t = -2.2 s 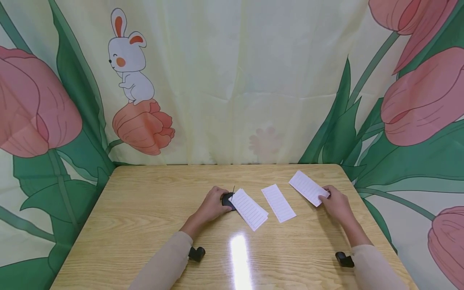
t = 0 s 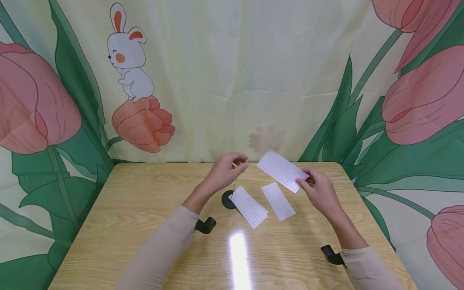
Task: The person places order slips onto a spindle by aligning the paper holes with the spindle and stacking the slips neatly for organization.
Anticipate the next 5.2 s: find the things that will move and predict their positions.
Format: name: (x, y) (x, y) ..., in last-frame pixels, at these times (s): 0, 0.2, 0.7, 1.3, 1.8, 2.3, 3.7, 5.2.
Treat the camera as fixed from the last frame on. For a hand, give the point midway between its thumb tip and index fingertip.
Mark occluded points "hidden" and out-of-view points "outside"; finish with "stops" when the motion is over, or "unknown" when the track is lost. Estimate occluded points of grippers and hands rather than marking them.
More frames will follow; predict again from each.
white lined order slip: (282, 171) (276, 172) (271, 175) (261, 183) (258, 184) (258, 185) (256, 187) (256, 189)
left hand: (251, 163) (253, 163) (251, 168) (242, 177) (238, 180) stops
right hand: (302, 178) (296, 178) (288, 182) (278, 189) (275, 188) (275, 189) (273, 191) (271, 194)

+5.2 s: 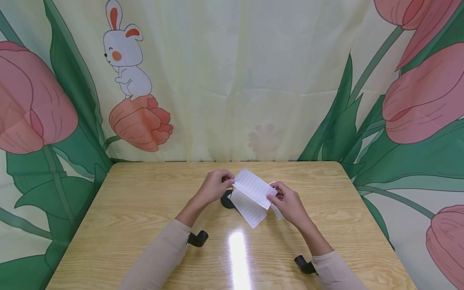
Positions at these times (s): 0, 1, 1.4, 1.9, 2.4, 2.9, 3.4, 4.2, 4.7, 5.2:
white lined order slip: (254, 188) (251, 199) (249, 204) stops
white lined order slip: (278, 209) (278, 209) (278, 209) (278, 209) (278, 209) (276, 200) (279, 203) (276, 201) (283, 201) (288, 197)
left hand: (237, 182) (236, 188) (234, 192) (232, 195) (232, 195) (231, 192) (233, 196) stops
right hand: (271, 193) (268, 205) (265, 209) (264, 210) (263, 211) (280, 208) (290, 208) (291, 209) (295, 209) (302, 203)

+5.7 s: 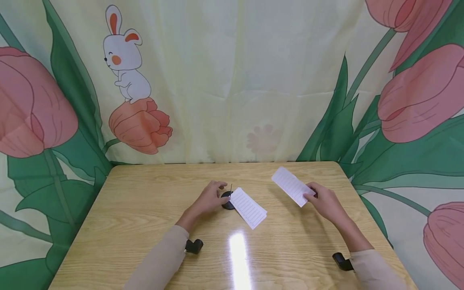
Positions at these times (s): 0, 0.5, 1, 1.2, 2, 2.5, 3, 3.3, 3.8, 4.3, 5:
white lined order slip: (293, 187) (289, 176) (278, 171) (272, 171) (258, 173) (255, 178) (253, 184) (253, 185) (254, 187) stops
left hand: (231, 192) (227, 178) (231, 168) (236, 166) (238, 163) (236, 168) (234, 175) (234, 177) (235, 180) stops
right hand: (307, 193) (305, 183) (295, 177) (289, 178) (274, 181) (269, 186) (267, 190) stops

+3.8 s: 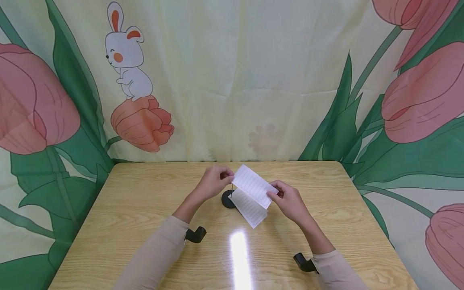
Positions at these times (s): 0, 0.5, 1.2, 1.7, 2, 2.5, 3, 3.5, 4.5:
white lined order slip: (255, 186) (255, 188) (254, 189) (254, 189) (253, 191) (253, 196) (250, 201) (249, 205) (248, 207)
left hand: (236, 179) (236, 180) (236, 181) (236, 181) (237, 182) (237, 185) (235, 191) (234, 194) (233, 195)
right hand: (269, 192) (269, 192) (269, 193) (268, 195) (267, 197) (266, 202) (263, 208) stops

